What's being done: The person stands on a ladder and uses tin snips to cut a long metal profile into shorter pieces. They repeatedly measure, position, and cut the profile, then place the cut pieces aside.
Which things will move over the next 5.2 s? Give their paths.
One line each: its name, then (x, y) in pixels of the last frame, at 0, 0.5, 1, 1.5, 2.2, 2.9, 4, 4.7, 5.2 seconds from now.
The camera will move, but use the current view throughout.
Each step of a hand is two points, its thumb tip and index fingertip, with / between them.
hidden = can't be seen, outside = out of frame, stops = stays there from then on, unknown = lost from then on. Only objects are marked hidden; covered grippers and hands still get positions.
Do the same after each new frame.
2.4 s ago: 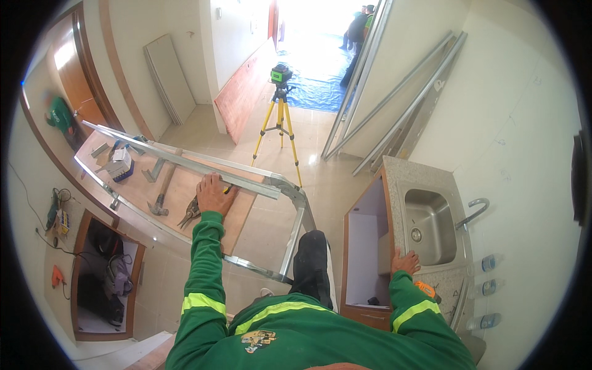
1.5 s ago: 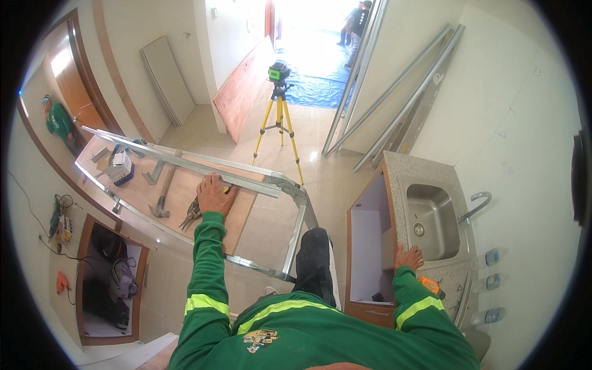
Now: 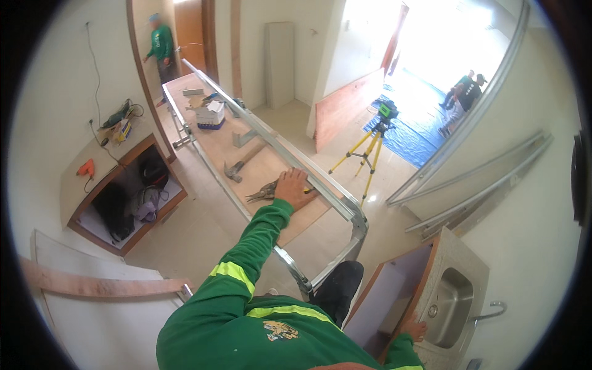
long silver metal profile: (258, 128) (258, 128) (258, 128) (258, 128) (258, 128) (258, 128) (265, 147) (288, 123) (333, 72)
left hand: (316, 191)/(304, 175) (314, 194)/(302, 177) (309, 194)/(300, 178) (305, 193)/(295, 173) (295, 228)/(293, 209) (299, 231)/(296, 215) (302, 229)/(299, 212) (303, 225)/(293, 212) (307, 236)/(293, 218)
right hand: (415, 313)/(425, 324) (414, 315)/(423, 326) (412, 316)/(420, 325) (412, 312)/(422, 324) (404, 329)/(420, 334) (394, 335)/(401, 339) (324, 223)/(332, 203) (359, 180)/(355, 166) (437, 107)/(420, 95)

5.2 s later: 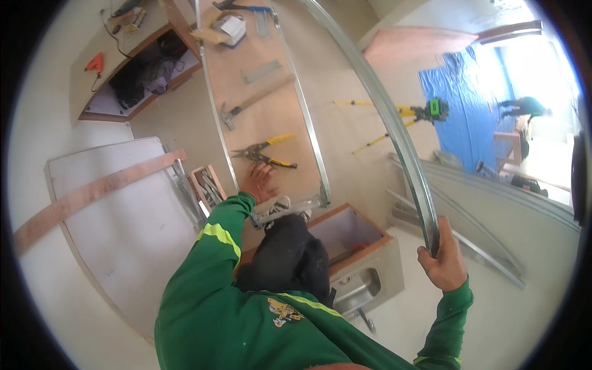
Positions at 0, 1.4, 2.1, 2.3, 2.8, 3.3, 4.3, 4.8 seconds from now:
long silver metal profile: (379, 97) (336, 12) (354, 28) (376, 28) (369, 14) (353, 6) outside outside
yellow-handled tin snips: (258, 152) (255, 128) stops
left hand: (278, 192)/(275, 171) (260, 143)/(254, 125) (258, 173)/(233, 170) (258, 171)/(237, 168) (231, 89)/(203, 97) (240, 94)/(207, 111) (221, 111)/(192, 120) (176, 214)/(167, 222)
right hand: (423, 248)/(432, 215) (424, 224)/(442, 192) (429, 209)/(445, 183) (446, 183)/(464, 162) (451, 130)/(457, 114) (445, 123)/(449, 115) (455, 120)/(459, 103) (520, 129)/(518, 98)

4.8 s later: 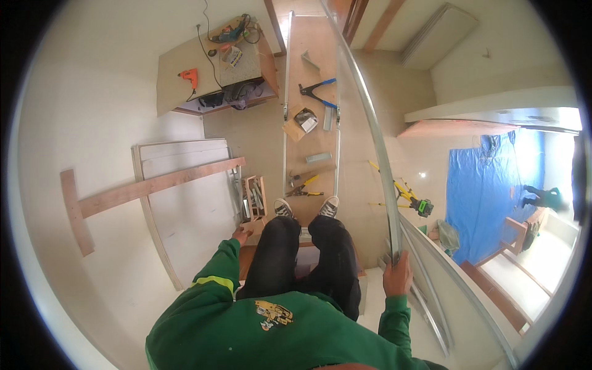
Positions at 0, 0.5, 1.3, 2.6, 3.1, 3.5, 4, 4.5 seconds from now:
long silver metal profile: (370, 116) (383, 134) (400, 142) (395, 149) (340, 154) (346, 145) (371, 208) (396, 236)
left hand: (253, 228)/(242, 226) (241, 225)/(234, 221) (238, 229)/(232, 225) (362, 77)/(368, 83) (353, 89)/(357, 94) (357, 86)/(362, 88) (379, 132)/(379, 130) (370, 56)/(377, 72)
right hand: (390, 263)/(402, 252) (400, 279)/(416, 265) (409, 280)/(422, 266) outside/(459, 349) unknown

